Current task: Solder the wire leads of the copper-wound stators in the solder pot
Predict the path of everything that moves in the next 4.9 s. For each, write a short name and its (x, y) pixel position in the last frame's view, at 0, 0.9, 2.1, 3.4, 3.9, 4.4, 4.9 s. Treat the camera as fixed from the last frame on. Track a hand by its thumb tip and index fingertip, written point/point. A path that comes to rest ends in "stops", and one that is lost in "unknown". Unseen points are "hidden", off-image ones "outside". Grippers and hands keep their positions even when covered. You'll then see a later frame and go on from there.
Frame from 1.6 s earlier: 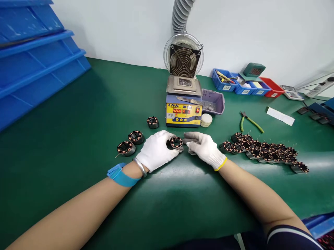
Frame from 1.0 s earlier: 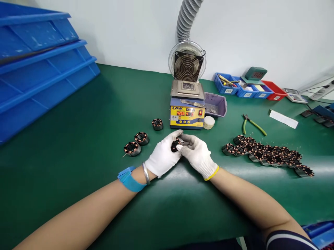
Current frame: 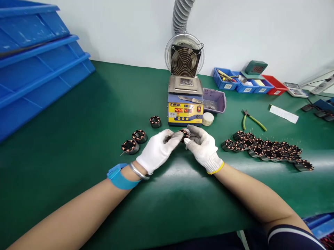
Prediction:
copper-wound stator: (185, 135) (186, 134) (195, 63) (165, 127) (190, 74) (193, 70) (192, 67)
copper-wound stator: (156, 122) (156, 122) (156, 122) (156, 122) (162, 126) (169, 130) (175, 134)
left hand: (177, 135)/(174, 140) (174, 138)/(172, 143) (188, 154)/(188, 156) (170, 134)/(168, 120) (175, 132)/(159, 114) (179, 135)/(173, 123) (180, 137)/(175, 131)
right hand: (184, 139)/(187, 127) (186, 138)/(188, 125) (196, 74)/(197, 57) (164, 131)/(167, 123) (191, 77)/(193, 71) (191, 72)/(193, 70) (191, 69)/(192, 67)

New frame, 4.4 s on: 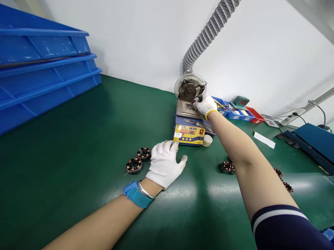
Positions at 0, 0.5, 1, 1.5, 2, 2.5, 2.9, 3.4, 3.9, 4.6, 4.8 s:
copper-wound stator: (198, 100) (198, 98) (242, 141) (299, 196) (281, 192) stops
copper-wound stator: (172, 149) (178, 153) (177, 156) (177, 158) (177, 161) (179, 159) (178, 164) (179, 162) (183, 160) stops
left hand: (183, 155)/(177, 143) (183, 157)/(178, 151) (181, 157)/(176, 148) unknown

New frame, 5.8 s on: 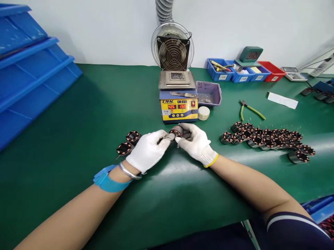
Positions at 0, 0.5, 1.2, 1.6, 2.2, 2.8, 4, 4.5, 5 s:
copper-wound stator: (176, 133) (177, 132) (179, 56) (176, 62) (163, 107) (169, 113) (186, 67) (212, 104) (276, 149)
copper-wound stator: (134, 138) (134, 138) (134, 138) (134, 138) (134, 138) (134, 138) (134, 138) (134, 138) (144, 139)
left hand: (172, 138)/(168, 144) (173, 140)/(170, 146) (182, 142)/(179, 148) (182, 143)/(181, 148) (172, 132)/(170, 121) (170, 132)/(166, 118) (177, 135)/(171, 121) (179, 139)/(174, 125) (149, 140)/(142, 140)
right hand: (175, 139)/(178, 126) (176, 138)/(180, 125) (182, 67)/(180, 51) (178, 75)/(177, 61) (165, 110)/(168, 97) (170, 112)/(173, 108) (183, 69)/(185, 62) (215, 104)/(206, 100) (290, 152)/(290, 152)

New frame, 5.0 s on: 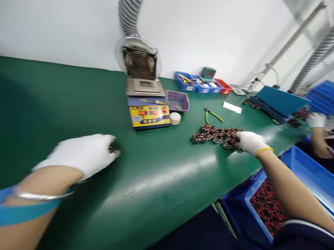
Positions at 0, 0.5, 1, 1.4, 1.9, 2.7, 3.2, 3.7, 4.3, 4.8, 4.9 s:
copper-wound stator: (111, 148) (153, 149) (150, 148) (149, 150) (150, 152) (149, 146) (148, 146) (152, 143) (157, 139) (155, 81) (151, 66)
left hand: (117, 149)/(108, 150) (152, 155)/(147, 137) (153, 152)/(150, 148) (155, 154)/(149, 149) (151, 154)/(145, 151) (155, 151)/(146, 146) (153, 151)/(152, 134) (154, 151)/(153, 154) (152, 141)/(146, 152) (154, 143)/(151, 152) (155, 143)/(153, 152)
right hand: (239, 142)/(239, 143) (158, 158)/(154, 142) (157, 155)/(149, 147) (162, 152)/(157, 152) (158, 154)/(145, 145) (163, 136)/(164, 140) (152, 149)/(151, 137) (158, 146)/(157, 133) (157, 143)/(158, 132) (156, 83)/(154, 75) (152, 72)/(151, 64)

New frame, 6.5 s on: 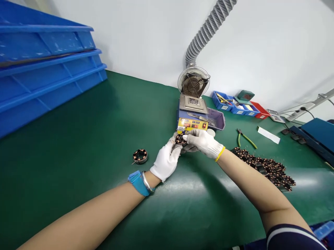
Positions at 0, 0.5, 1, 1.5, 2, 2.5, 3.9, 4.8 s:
copper-wound stator: (181, 140) (201, 96) (199, 97) (200, 97) (246, 158) (259, 176) (255, 174) (255, 174)
copper-wound stator: (140, 156) (140, 156) (140, 156) (140, 156) (140, 156) hidden (180, 152) (186, 148)
left hand: (181, 145)/(180, 134) (188, 149)/(183, 137) (188, 150)/(185, 137) (189, 150)/(185, 137) (191, 158)/(186, 146) unknown
right hand: (183, 136)/(184, 140) (201, 101)/(202, 92) (199, 103)/(200, 95) (200, 101)/(202, 93) (249, 157)/(239, 151) (258, 177)/(254, 173) (184, 155)/(184, 143) (188, 152)/(190, 141)

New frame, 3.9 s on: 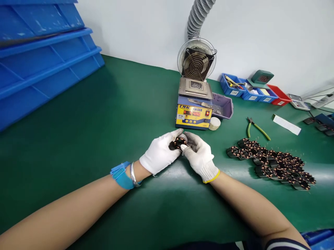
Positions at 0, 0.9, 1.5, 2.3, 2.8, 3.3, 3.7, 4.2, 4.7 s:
copper-wound stator: (179, 142) (185, 138) (206, 80) (201, 71) (171, 118) (174, 131) (199, 81) (205, 79) (206, 77)
left hand: (180, 147)/(181, 131) (188, 147)/(178, 152) (179, 137)/(177, 140) (185, 141)/(183, 140) (175, 133)/(173, 118) (171, 136)/(172, 120) (179, 136)/(174, 121) (181, 139)/(177, 123) (182, 139)/(178, 124)
right hand: (182, 146)/(183, 133) (186, 143)/(189, 131) (205, 88)/(208, 72) (201, 82)/(198, 66) (171, 119)/(176, 102) (170, 127)/(175, 130) (199, 84)/(200, 81) (203, 82)/(207, 78) (205, 80)/(208, 78)

